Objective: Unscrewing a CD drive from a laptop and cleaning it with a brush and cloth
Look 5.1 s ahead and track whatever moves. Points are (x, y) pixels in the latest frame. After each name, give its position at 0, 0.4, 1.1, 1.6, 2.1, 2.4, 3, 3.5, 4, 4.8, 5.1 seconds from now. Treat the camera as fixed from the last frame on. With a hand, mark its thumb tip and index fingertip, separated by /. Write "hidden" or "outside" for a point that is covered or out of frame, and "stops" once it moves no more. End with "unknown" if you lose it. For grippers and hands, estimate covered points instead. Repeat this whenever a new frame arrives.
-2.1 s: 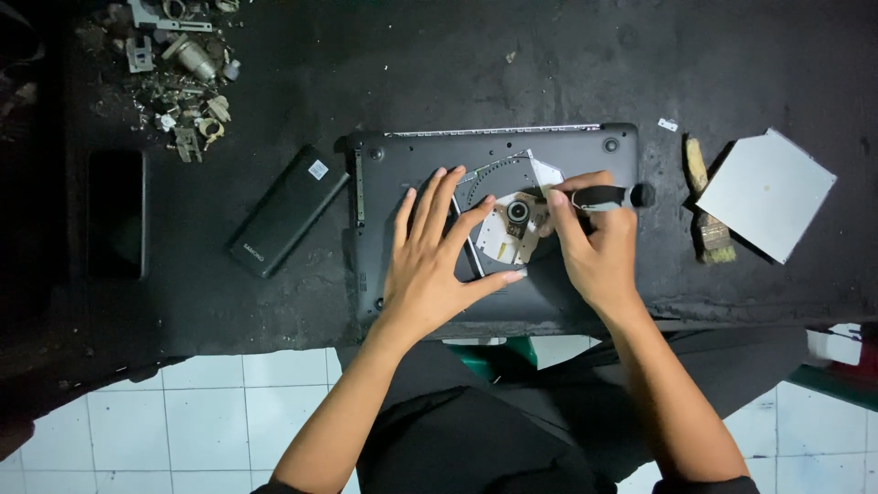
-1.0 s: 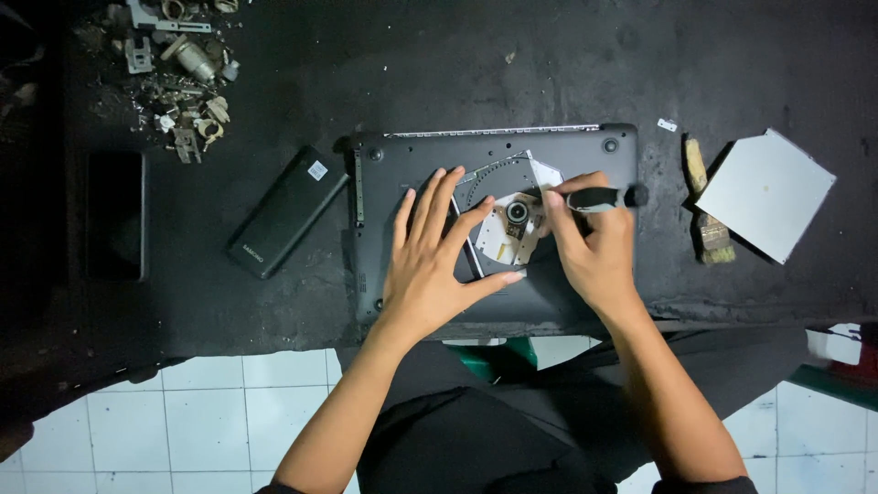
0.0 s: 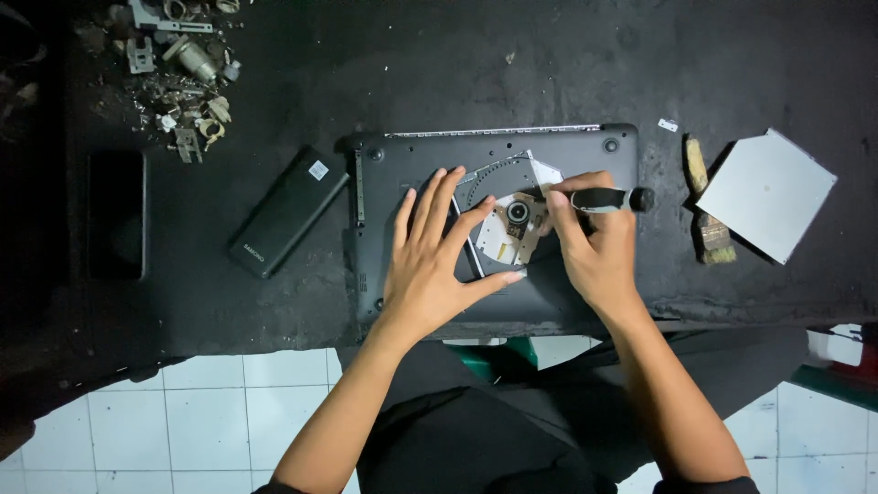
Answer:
black and grey screwdriver: (593, 200) (592, 200) (590, 200) (590, 200) (592, 199) (587, 199) (589, 200) (590, 197) (593, 198) (684, 207) (679, 193)
left hand: (519, 278)/(496, 201) (519, 278)/(496, 201) (519, 279)/(496, 202) (519, 280)/(496, 203) (519, 279)/(496, 202) (520, 279)/(496, 202) (518, 279)/(495, 202) (519, 278)/(496, 201) (518, 279)/(495, 202) (520, 304)/(501, 209) (518, 299)/(501, 205)
right hand: (558, 193)/(556, 192) (558, 194)/(555, 192) (554, 194)/(553, 195) (555, 193)/(554, 198) (556, 193)/(556, 194) (552, 196)/(552, 202) (553, 195)/(555, 200) (555, 193)/(555, 196) (560, 191)/(554, 194) (672, 198)/(638, 205) (668, 221)/(695, 251)

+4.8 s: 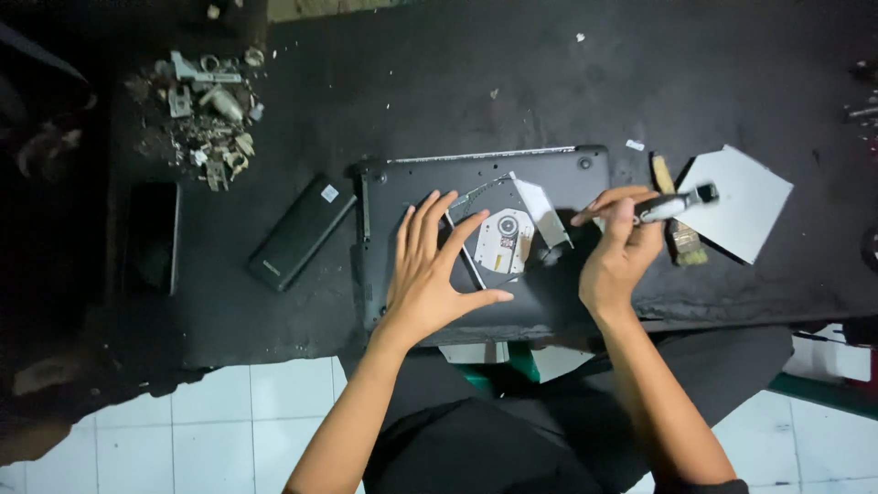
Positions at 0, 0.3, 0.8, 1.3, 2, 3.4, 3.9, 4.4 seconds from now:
black and grey screwdriver: (649, 210) (651, 202) (626, 220) stops
worn wooden paintbrush: (678, 222) (678, 222) (678, 222) (664, 230) (537, 247) (545, 239) (565, 245) (533, 247)
left hand: (509, 300)/(487, 214) (507, 295)/(487, 211) (499, 300)/(476, 206) (503, 304)/(481, 207) (475, 311)/(445, 197) (480, 301)/(454, 185) (484, 300)/(464, 194) (480, 299)/(463, 193)
right hand: (631, 198)/(605, 207) (638, 223)/(665, 249) (664, 245)/(702, 250) (672, 256)/(698, 229) (509, 270)/(515, 249) (543, 260)/(548, 251) (561, 256)/(568, 251) (524, 270)/(530, 254)

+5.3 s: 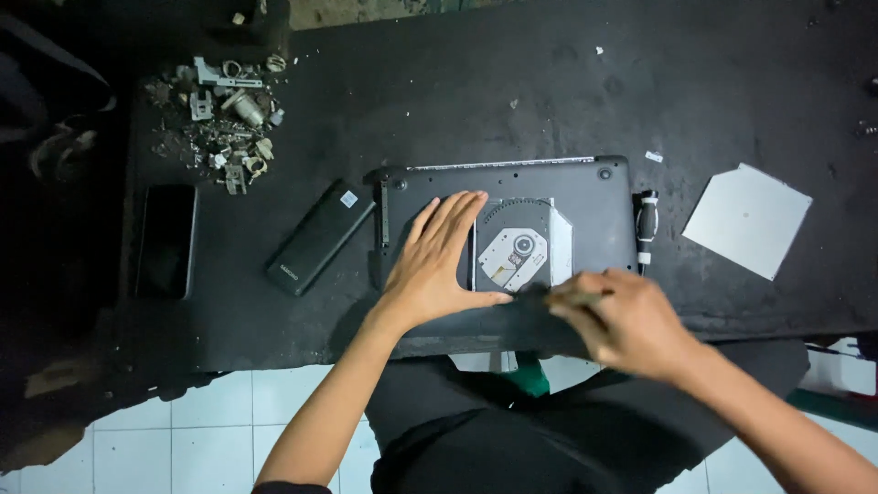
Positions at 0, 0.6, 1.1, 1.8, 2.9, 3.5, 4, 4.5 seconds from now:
worn wooden paintbrush: (573, 296) (509, 266) (475, 262) (692, 247) (739, 405) (741, 405) (735, 410) (732, 405)
left hand: (505, 303)/(487, 197) (504, 303)/(484, 196) (503, 304)/(472, 185) (506, 302)/(493, 206) unknown
right hand: (556, 311)/(557, 307) (492, 284)/(506, 285) (481, 270)/(486, 266) (649, 251)/(660, 241) (752, 370)/(729, 373) (723, 387)/(727, 381) stops

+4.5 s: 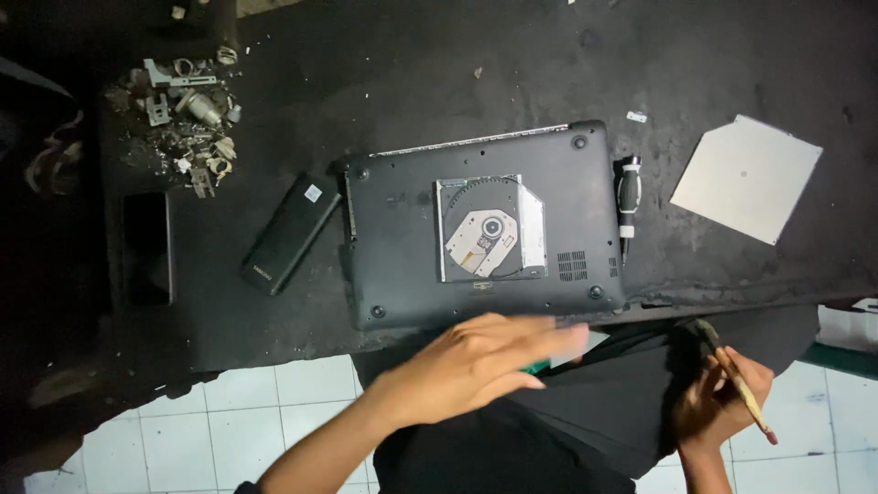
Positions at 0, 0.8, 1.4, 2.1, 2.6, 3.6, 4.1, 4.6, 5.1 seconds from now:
slim silver CD drive: (490, 229) (496, 222) (485, 243) (486, 242) (484, 239) (471, 243) stops
worn wooden paintbrush: (734, 377) (732, 372) (622, 338) (546, 205) (472, 271) (565, 258) (560, 285) (472, 260) (454, 215)
left hand: (541, 385)/(565, 362) (469, 279)/(481, 193) (421, 226)/(501, 209) (416, 222)/(479, 211) (415, 215)/(461, 221) (398, 224)/(462, 204) (402, 218)/(461, 201) (399, 221)/(453, 218) (410, 227)/(457, 223)
right hand: (722, 358)/(725, 353) (721, 355)/(727, 350) (585, 331)/(594, 311) (515, 232)/(516, 231) (462, 273)/(470, 269) (536, 269)/(532, 271) (521, 277)/(526, 268) (452, 252)/(458, 247) (433, 219)/(447, 220)

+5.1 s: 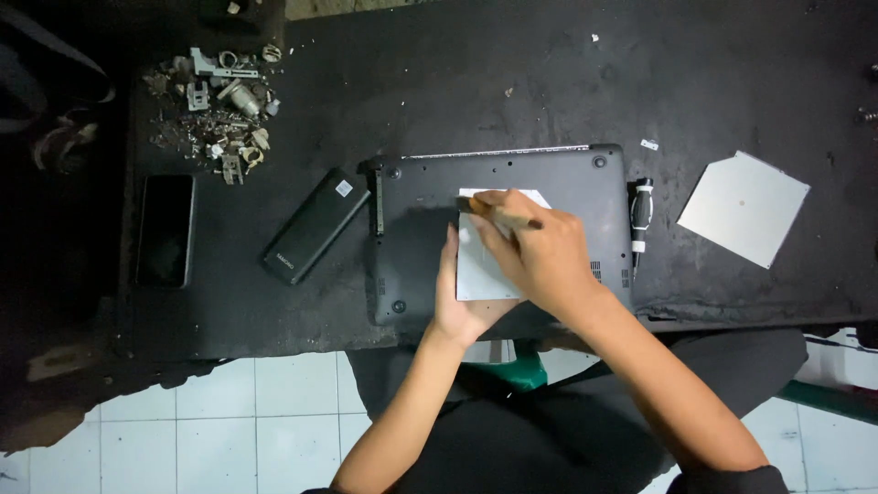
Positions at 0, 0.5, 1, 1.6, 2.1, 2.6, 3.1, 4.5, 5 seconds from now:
slim silver CD drive: (502, 247) (510, 249) (515, 251) (511, 249) (505, 243) (498, 242) (487, 256) (567, 333) (561, 327)
worn wooden paintbrush: (497, 213) (643, 183) (623, 159) (659, 174) (644, 286) (510, 333) (502, 330) (652, 203) (650, 205)
left hand: (447, 223)/(494, 223) (452, 215)/(512, 215) (453, 216)/(513, 209) (442, 226)/(505, 208) (440, 222)/(512, 202) (430, 228)/(498, 207) (413, 235)/(500, 222) (581, 411)/(561, 254) (571, 406)/(537, 239)
right hand: (476, 215)/(490, 216) (603, 190)/(607, 183) (590, 183)/(588, 174) (617, 188)/(613, 178) (606, 282)/(601, 273) (484, 311)/(493, 294) (470, 326)/(462, 311) (607, 232)/(596, 235) (599, 235)/(591, 244)

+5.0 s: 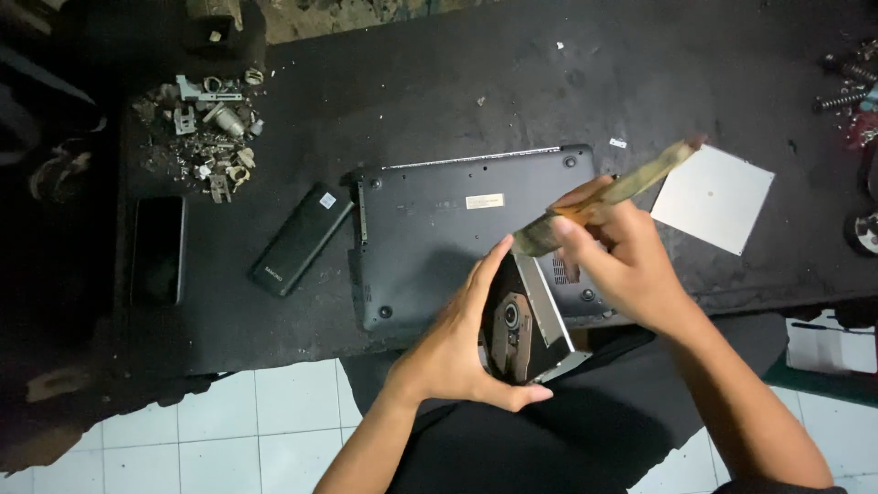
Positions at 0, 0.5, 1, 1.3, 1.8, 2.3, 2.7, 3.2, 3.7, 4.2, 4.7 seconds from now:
slim silver CD drive: (528, 320) (500, 296) (491, 316) (491, 304) (470, 301) (467, 279) (473, 259) (487, 254) (490, 265) (501, 279) (497, 281)
worn wooden paintbrush: (604, 200) (633, 342) (584, 300) (569, 260) (552, 202) (599, 221) (624, 264) (590, 351) (637, 288) (599, 261) (682, 269)
left hand: (540, 394)/(503, 238) (523, 354)/(491, 233) (457, 356)/(550, 274) (442, 281)/(511, 269) (386, 261)/(496, 253) (406, 253)/(500, 223) (401, 236)/(472, 205) (429, 256)/(467, 205) (419, 258)/(505, 214) (447, 269)/(509, 248) (436, 261)/(541, 247)
right hand: (558, 231)/(554, 241) (572, 319)/(584, 314) (532, 286)/(539, 262) (523, 264)/(533, 245) (508, 227)/(507, 230) (559, 233)/(558, 229) (569, 269)/(568, 260) (536, 331)/(547, 316) (572, 289)/(576, 276) (550, 255)/(549, 246) (628, 262)/(636, 249)

